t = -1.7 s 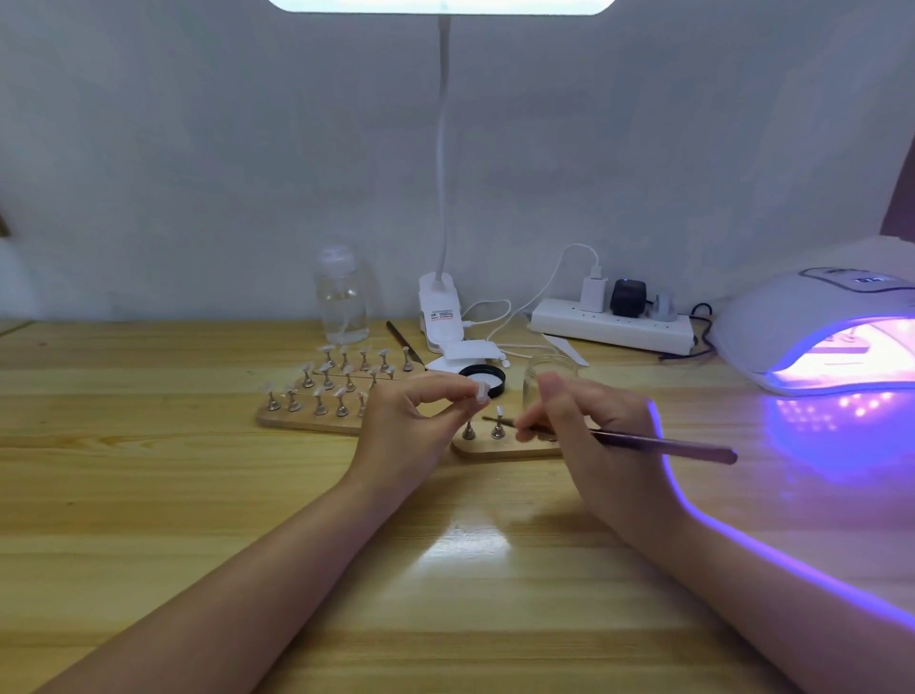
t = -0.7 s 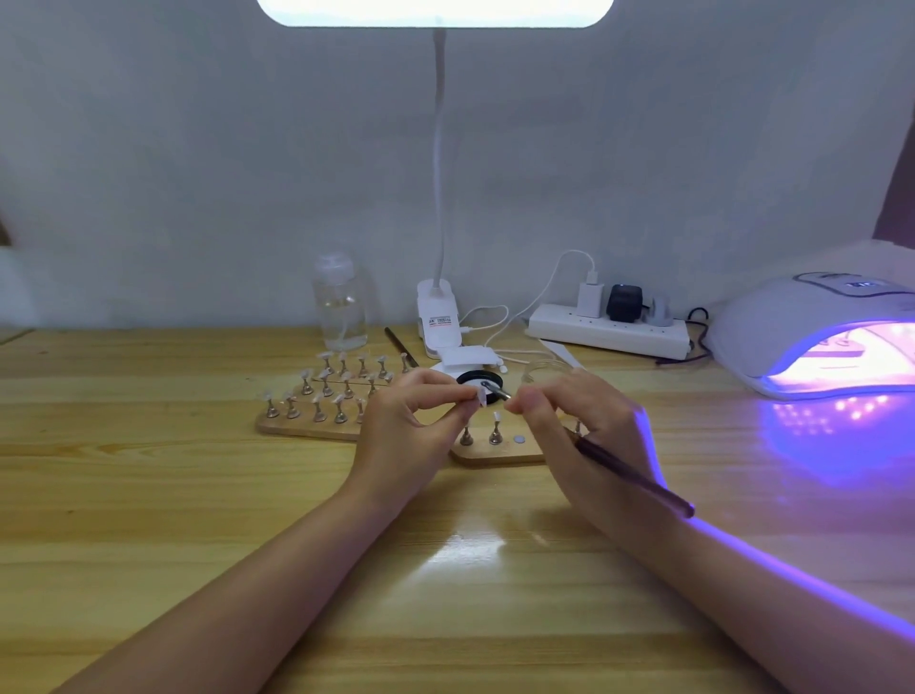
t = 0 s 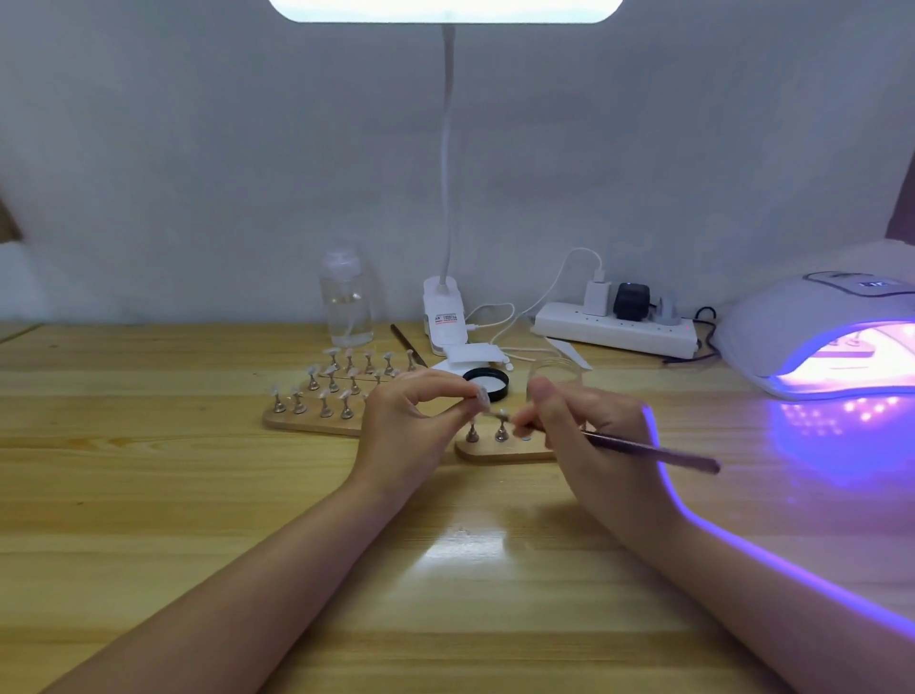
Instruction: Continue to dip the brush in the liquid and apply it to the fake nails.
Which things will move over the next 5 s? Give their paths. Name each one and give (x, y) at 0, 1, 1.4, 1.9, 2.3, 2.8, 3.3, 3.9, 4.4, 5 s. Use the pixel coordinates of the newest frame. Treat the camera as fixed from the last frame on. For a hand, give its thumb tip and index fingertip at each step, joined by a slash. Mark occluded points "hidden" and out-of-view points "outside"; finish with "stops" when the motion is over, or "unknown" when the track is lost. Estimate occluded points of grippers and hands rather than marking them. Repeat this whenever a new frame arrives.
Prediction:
brown-handled nail brush: (606, 442) (593, 446) (620, 431) (563, 429) (566, 424) (587, 423) (574, 434) (593, 437) (570, 441) (639, 316)
fake nail on metal stand: (482, 399) (481, 395) (491, 392) (497, 386) (504, 389) (530, 403) (526, 426) (517, 428) stops
fake nail on metal stand: hidden hidden (555, 431) (555, 431) (555, 431) (555, 431) (555, 431) (549, 428) (515, 410) (486, 393)
left hand: (489, 403)/(490, 388) (483, 399)/(479, 393) (494, 398)/(492, 391) (494, 395)/(503, 377) (498, 400)/(510, 385) (520, 438)/(504, 373) (517, 445)/(500, 375) (506, 443)/(491, 378) (523, 434)/(508, 410) (483, 399)/(498, 389)
right hand: (528, 377)/(507, 417) (525, 380)/(501, 417) (563, 363)/(536, 394) (491, 418)/(508, 384) (499, 405)/(516, 382) (524, 407)/(538, 391) (519, 425)/(534, 410) (534, 429)/(547, 411) (504, 415)/(521, 400) (576, 301)/(578, 326)

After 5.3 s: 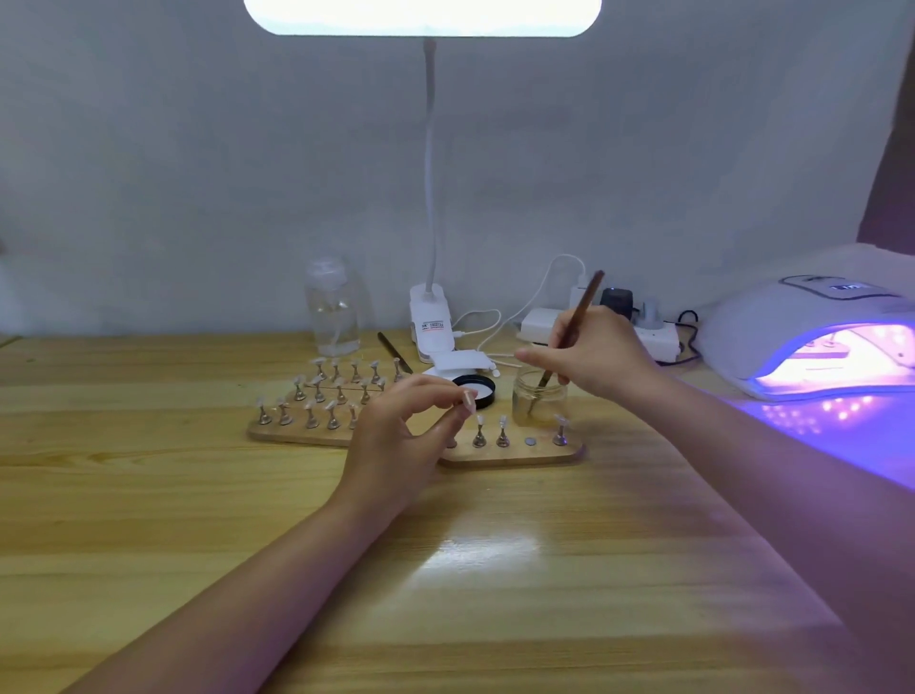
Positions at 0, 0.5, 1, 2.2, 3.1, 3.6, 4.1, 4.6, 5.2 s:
brown-handled nail brush: (566, 341) (611, 316) (652, 297) (580, 426) (594, 423) (594, 420) (593, 423) (611, 426) (584, 438)
right hand: (511, 346)/(550, 360) (555, 320)/(586, 332) (589, 269)/(619, 303) (517, 366)/(496, 417) (535, 358)/(502, 419) (542, 353)/(505, 417) (532, 363)/(503, 425) (559, 356)/(520, 412) (537, 375)/(495, 419)

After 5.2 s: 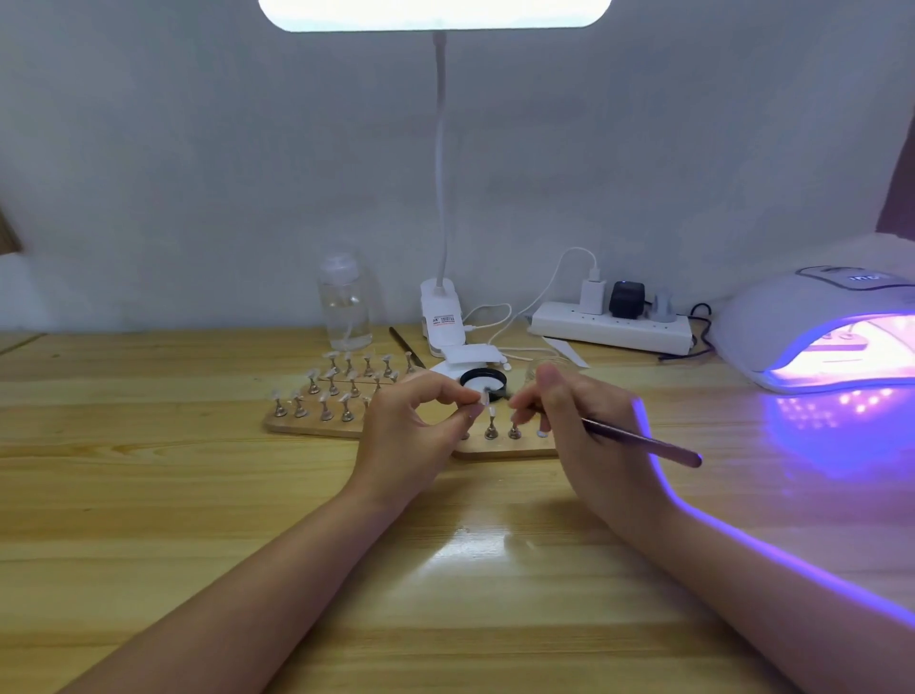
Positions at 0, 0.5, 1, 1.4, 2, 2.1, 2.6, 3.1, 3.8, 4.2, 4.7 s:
left hand: (481, 406)/(484, 399) (481, 406)/(484, 400) (481, 404)/(484, 395) (481, 405)/(485, 395) (481, 404)/(483, 395) (480, 405)/(483, 396) (478, 404)/(483, 396) (479, 404)/(484, 389) (479, 399)/(486, 374) (477, 399)/(489, 383) (474, 398)/(486, 383)
right hand: (550, 365)/(508, 409) (537, 363)/(508, 407) (507, 388)/(501, 390) (534, 362)/(509, 419) (547, 355)/(515, 413) (540, 353)/(512, 401) (547, 351)/(515, 409) (544, 366)/(507, 418) (548, 358)/(512, 413) (541, 363)/(506, 400) (535, 363)/(507, 411)

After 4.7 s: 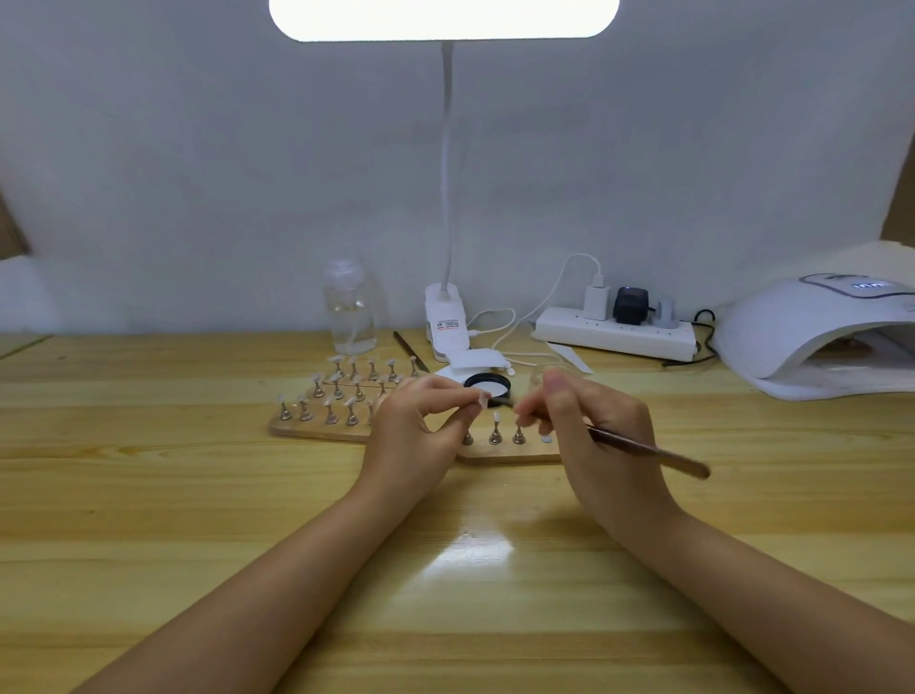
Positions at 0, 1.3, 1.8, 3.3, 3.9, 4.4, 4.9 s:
brown-handled nail brush: (603, 436) (609, 436) (609, 434) (618, 425) (565, 420) (595, 405) (594, 422)
fake nail on metal stand: (482, 399) (482, 401) (480, 400) (486, 403) (499, 409) (538, 400) (547, 429)
left hand: (479, 403)/(492, 389) (482, 403)/(491, 380) (483, 407)/(489, 386) (493, 415)/(489, 402) (507, 419)/(507, 404) (508, 433)/(495, 368) (500, 443)/(480, 378)
right hand: (541, 369)/(513, 416) (543, 367)/(514, 421) (540, 365)/(515, 420) (573, 345)/(533, 402) (491, 422)/(499, 384) (531, 402)/(542, 382) (539, 427)/(543, 409)

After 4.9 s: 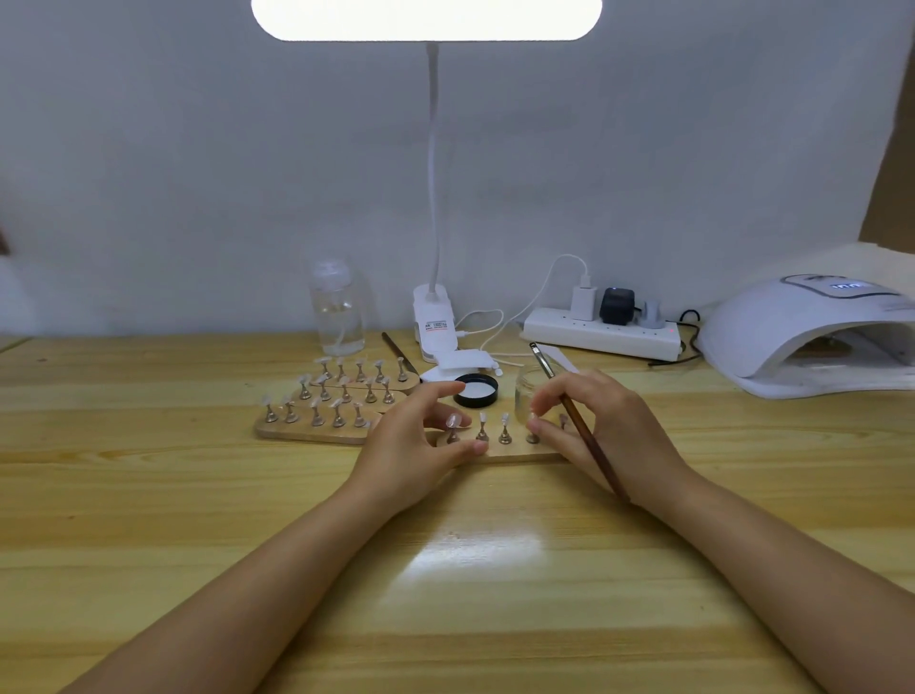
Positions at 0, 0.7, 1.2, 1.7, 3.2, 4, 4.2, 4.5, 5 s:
brown-handled nail brush: (579, 422) (609, 410) (607, 412) (603, 416) (653, 343) (589, 314) (617, 309) (637, 313) (588, 395)
fake nail on metal stand: (532, 429) (496, 431) stops
fake nail on metal stand: (562, 424) (562, 424) (562, 424) (553, 431) (481, 405) (469, 399) stops
left hand: (486, 443)/(466, 379) (488, 444)/(467, 379) (487, 443)/(464, 380) (489, 444)/(465, 380) (481, 417)/(486, 407) (468, 407)/(477, 395) stops
right hand: (525, 427)/(529, 410) (556, 412)/(546, 405) (553, 420)/(547, 407) (542, 425)/(547, 407) (646, 280)/(563, 328) (565, 301)/(573, 338) (596, 292)/(594, 321) (611, 290)/(608, 326) (536, 340)/(508, 368)

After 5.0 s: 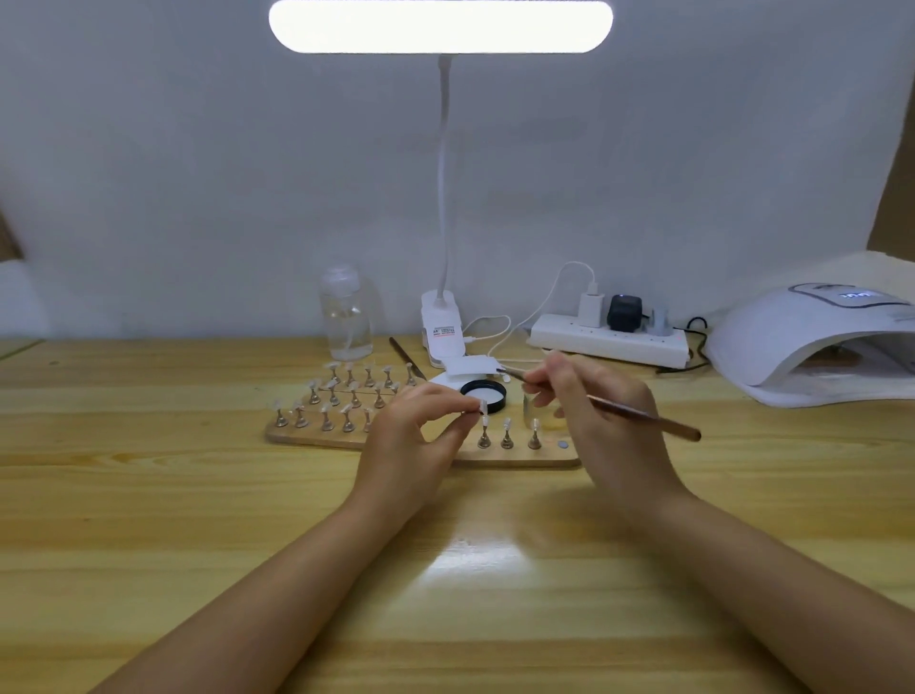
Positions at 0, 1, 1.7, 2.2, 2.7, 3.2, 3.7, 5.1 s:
brown-handled nail brush: (600, 403) (594, 432) (598, 431) (604, 434) (592, 443) (589, 444) (590, 443) (604, 447)
right hand: (549, 348)/(520, 376) (532, 371)/(506, 418) (540, 370)/(510, 415) (540, 370)/(514, 429) (539, 378)/(507, 413) (520, 382)/(502, 432) (531, 379)/(505, 417) (546, 372)/(513, 437)

